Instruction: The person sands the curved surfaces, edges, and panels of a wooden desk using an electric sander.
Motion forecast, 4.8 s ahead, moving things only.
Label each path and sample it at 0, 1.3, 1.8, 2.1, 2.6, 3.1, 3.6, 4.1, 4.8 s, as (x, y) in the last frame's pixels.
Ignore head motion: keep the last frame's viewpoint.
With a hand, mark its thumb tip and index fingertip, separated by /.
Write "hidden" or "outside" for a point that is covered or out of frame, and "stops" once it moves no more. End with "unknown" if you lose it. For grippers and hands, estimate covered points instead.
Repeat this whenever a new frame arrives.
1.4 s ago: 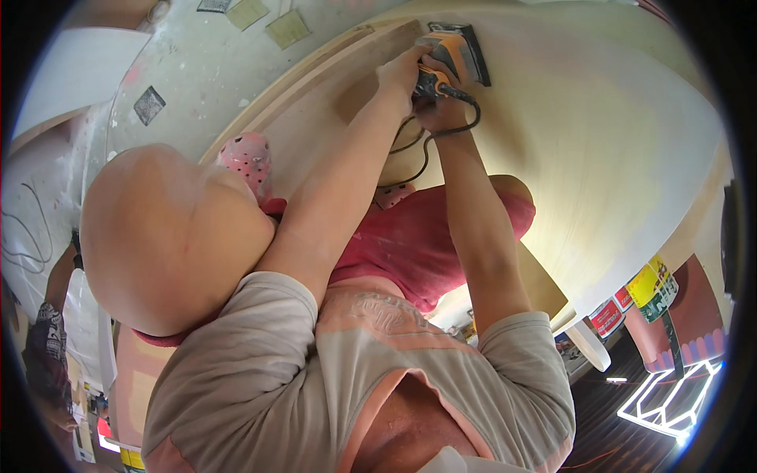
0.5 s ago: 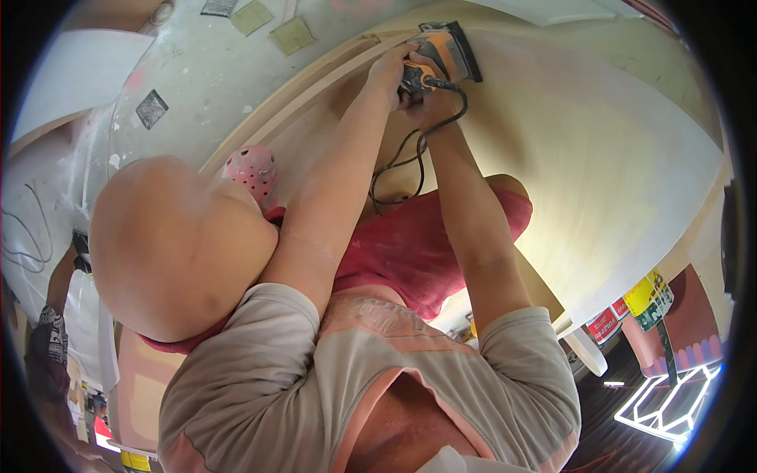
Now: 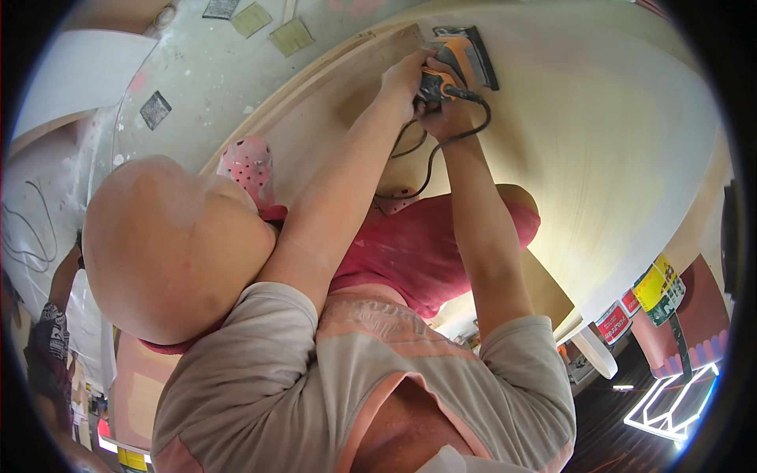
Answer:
orange and grey corded electric sander: (458, 63) (436, 43) (474, 57) (452, 47) (487, 62) (455, 50) (440, 45) (470, 49) (483, 59)
left hand: (429, 51)/(433, 69) (403, 34)/(397, 44) (435, 44)/(438, 50) (420, 34)/(425, 39) (453, 44)/(443, 49) (433, 42)/(417, 46) (404, 39)/(394, 43) (441, 33)/(438, 40) (461, 53)/(440, 52)
right hand: (433, 65)/(431, 62) (417, 48)/(409, 41) (449, 63)/(441, 53) (430, 47)/(423, 45) (464, 64)/(454, 59) (436, 61)/(429, 57) (419, 52)/(405, 42) (451, 56)/(436, 47) (470, 70)/(458, 64)

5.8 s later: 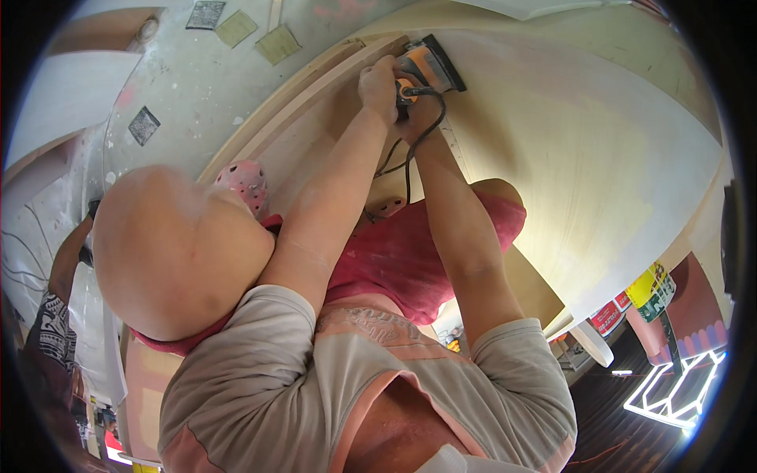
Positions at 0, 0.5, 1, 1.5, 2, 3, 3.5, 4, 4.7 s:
orange and grey corded electric sander: (426, 69) (453, 77) (445, 49) (484, 74) (439, 49) (459, 72) (488, 81) (489, 57) (560, 116)
left hand: (391, 61)/(396, 65) (419, 71)/(413, 76) (409, 37)/(404, 42) (466, 81)/(442, 72) (403, 39)/(395, 40) (424, 59)/(419, 63) (467, 83)/(450, 77) (479, 81)/(462, 58) (556, 173)/(558, 147)
right hand: (404, 77)/(393, 68) (433, 88)/(423, 79) (419, 57)/(407, 46) (474, 97)/(455, 82) (417, 56)/(408, 47) (439, 81)/(427, 72) (472, 99)/(462, 84) (465, 79)/(455, 63) (532, 145)/(523, 126)

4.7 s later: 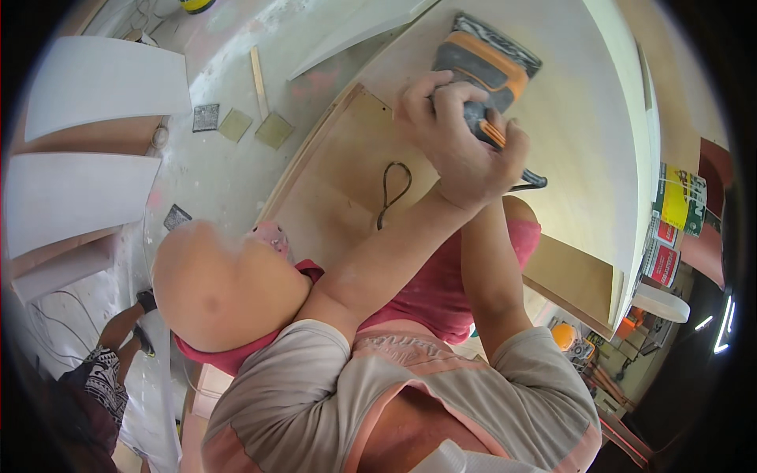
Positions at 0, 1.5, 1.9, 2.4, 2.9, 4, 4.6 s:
orange and grey corded electric sander: (480, 76) (448, 71) (472, 79) (453, 88) (439, 50) (464, 81) (485, 78)
left hand: (491, 117)/(470, 92) (435, 91)/(414, 81) (474, 109)/(448, 91) (441, 104)/(422, 92) (448, 89)/(423, 63) (452, 92)/(427, 78) (476, 93)/(452, 81)
right hand: (486, 119)/(470, 107) (460, 103)/(418, 79) (472, 104)/(431, 80) (455, 119)/(412, 110) (459, 98)/(416, 102) (440, 167)/(437, 147) (451, 172)/(450, 142)

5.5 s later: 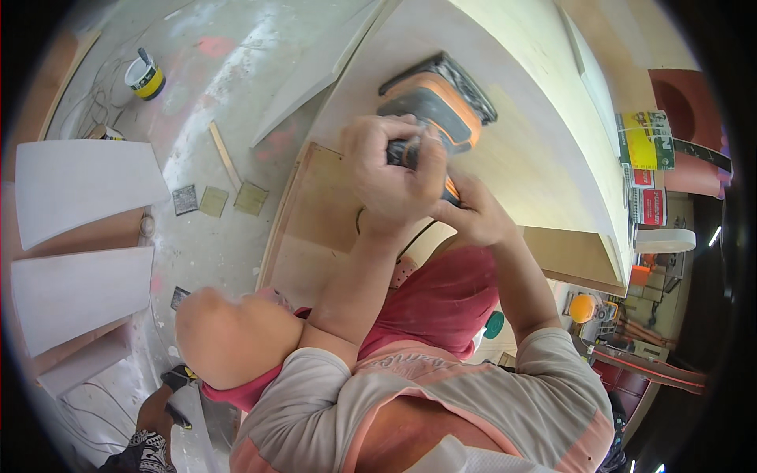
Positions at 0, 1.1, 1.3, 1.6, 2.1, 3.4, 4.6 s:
orange and grey corded electric sander: (433, 116) (433, 104) (410, 90) (408, 106) (367, 106) (411, 110) (425, 98)
left hand: (432, 137)/(414, 134) (423, 120)/(406, 126) (403, 106)/(383, 109) (433, 142)/(407, 122) (389, 147)/(326, 110) (423, 155)/(375, 115) (438, 150)/(389, 106)
right hand: (426, 206)/(421, 183) (432, 178)/(428, 188) (410, 176)/(407, 174) (365, 167)/(372, 134) (319, 180)/(319, 138) (373, 155)/(351, 124) (457, 130)/(407, 103)

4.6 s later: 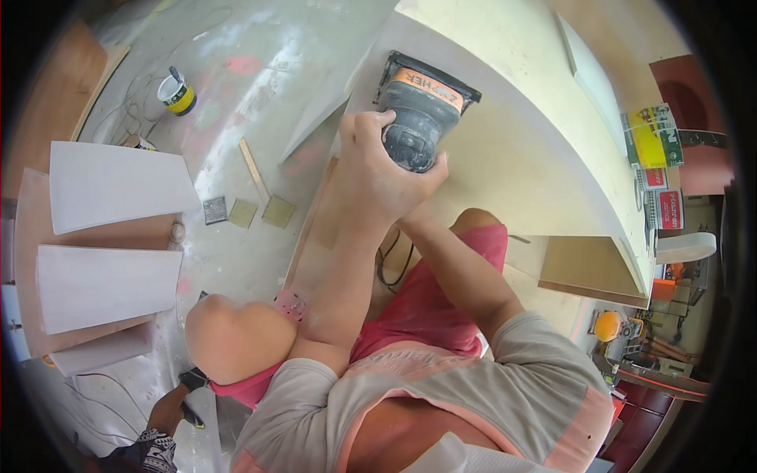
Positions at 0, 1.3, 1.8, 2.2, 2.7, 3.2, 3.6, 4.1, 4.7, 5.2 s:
orange and grey corded electric sander: (421, 109) (427, 107) (425, 108) (388, 139) (386, 123) (414, 116) (427, 124) (372, 142) (395, 141) (421, 138)
left hand: (437, 156)/(389, 118) (446, 147)/(394, 109) (444, 145)/(392, 120) (373, 146)/(360, 153) (375, 132)/(357, 136) (404, 122)/(380, 136) (416, 129)/(400, 141) (341, 150)/(344, 154) (368, 150)/(369, 152) (414, 152)/(393, 153)
right hand: (452, 136)/(405, 114) (381, 167)/(382, 142) (395, 168)/(397, 149) (385, 199)/(398, 187) (379, 192)/(389, 172) (412, 188)/(412, 172) (432, 196)/(435, 179) (381, 196)/(387, 182) (396, 199)/(406, 185) (421, 202)/(418, 194)

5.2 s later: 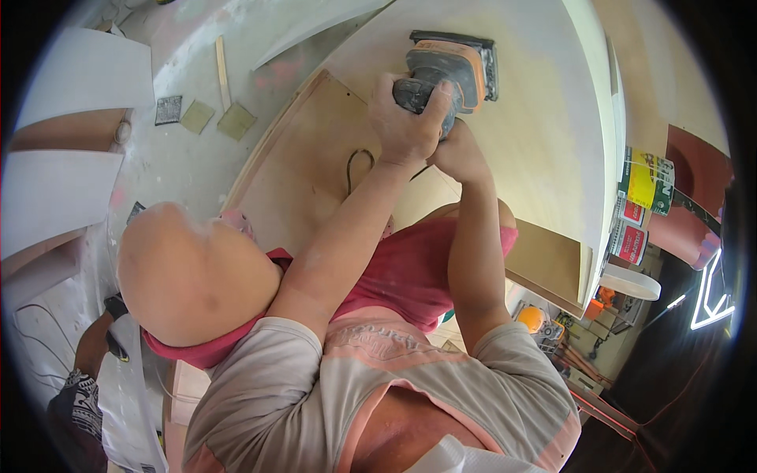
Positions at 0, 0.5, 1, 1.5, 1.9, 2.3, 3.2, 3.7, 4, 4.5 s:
orange and grey corded electric sander: (447, 77) (378, 71) (416, 76) (407, 72) (414, 80) (398, 69) (373, 97) (353, 105) stops
left hand: (443, 87)/(411, 81) (353, 70)/(343, 75) (388, 77)/(370, 84) (381, 70)/(365, 80) (386, 79)/(372, 91) (371, 66)/(360, 77) (348, 93)/(343, 102) (334, 103)/(332, 110) (333, 100)/(325, 119) (358, 112)/(330, 126)
right hand: (418, 143)/(416, 134) (364, 132)/(364, 117) (388, 141)/(394, 126) (386, 133)/(395, 119) (389, 139)/(396, 127) (380, 131)/(390, 118) (351, 146)/(358, 128) (333, 150)/(334, 131) (328, 148)/(333, 128) (335, 148)/(344, 126)

